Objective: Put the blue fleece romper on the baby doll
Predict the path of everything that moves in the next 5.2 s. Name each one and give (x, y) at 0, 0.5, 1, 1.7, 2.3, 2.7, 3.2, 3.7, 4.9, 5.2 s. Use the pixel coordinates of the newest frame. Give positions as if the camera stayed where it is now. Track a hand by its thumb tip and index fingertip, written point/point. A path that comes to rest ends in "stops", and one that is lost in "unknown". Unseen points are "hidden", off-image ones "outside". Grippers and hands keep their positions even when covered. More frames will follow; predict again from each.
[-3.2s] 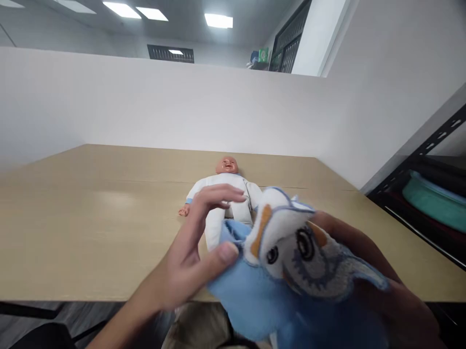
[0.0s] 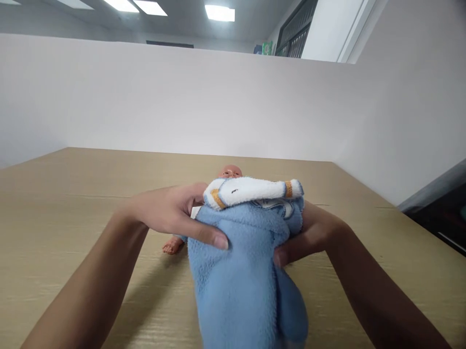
blue fleece romper: (248, 262) (242, 261) (257, 246) (252, 216) (251, 342) (240, 334) (236, 295) (228, 315) (220, 298) (220, 282)
left hand: (222, 242)/(242, 219) (198, 267)/(233, 211) (234, 218)/(231, 220) (215, 246)/(222, 227) outside/(234, 298) (219, 341)/(216, 310) (214, 282)/(216, 272) (207, 317)/(207, 281) (195, 303)/(191, 274) (192, 283)/(196, 257)
right hand: (285, 281)/(236, 219) (301, 312)/(254, 264) (323, 322)/(254, 263) (271, 266)/(232, 211) outside outside/(245, 334) (240, 286)/(238, 279) (231, 312)/(243, 312) (229, 307)/(221, 290) (230, 289)/(231, 283)

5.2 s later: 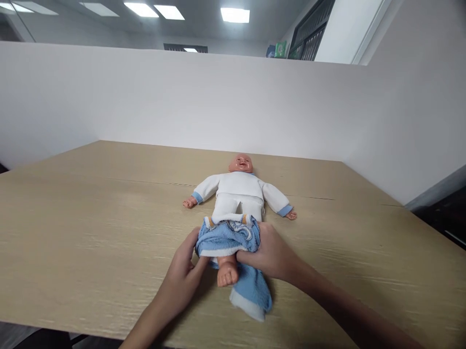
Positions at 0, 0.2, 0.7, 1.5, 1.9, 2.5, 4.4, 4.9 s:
blue fleece romper: (233, 247) (232, 245) (242, 248) (251, 256) (255, 254) (257, 253) (262, 274) (264, 280)
left hand: (211, 246)/(213, 229) (209, 241)/(213, 227) (213, 248)/(215, 233) (255, 234)/(258, 230) (248, 252)/(253, 249) (250, 249)/(261, 249) (261, 266)/(260, 254) (253, 272)/(254, 252)
right hand: (241, 253)/(242, 248) (239, 256)/(237, 248) (254, 242)/(248, 221) (268, 239)/(258, 244) (273, 238)/(259, 241) (283, 260)/(259, 258) (260, 288)/(271, 264) (276, 302)/(277, 285)

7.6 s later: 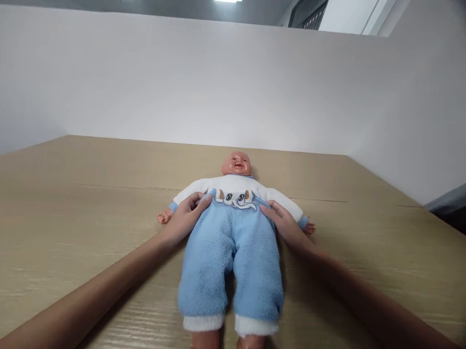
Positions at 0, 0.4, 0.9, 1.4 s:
blue fleece romper: (233, 247) (231, 256) (234, 258) (236, 258)
left hand: (213, 194)/(212, 203) (205, 208)/(212, 211) (204, 225)/(213, 217) (207, 224)/(210, 225)
right hand: (260, 202)/(260, 208) (266, 212)/(256, 213) (265, 237)/(261, 239) unknown

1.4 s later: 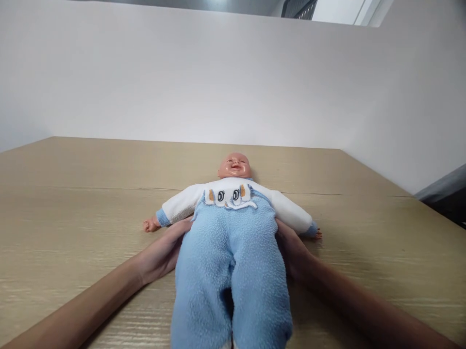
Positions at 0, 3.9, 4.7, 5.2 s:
blue fleece romper: (232, 256) (220, 235) (230, 244) (229, 249)

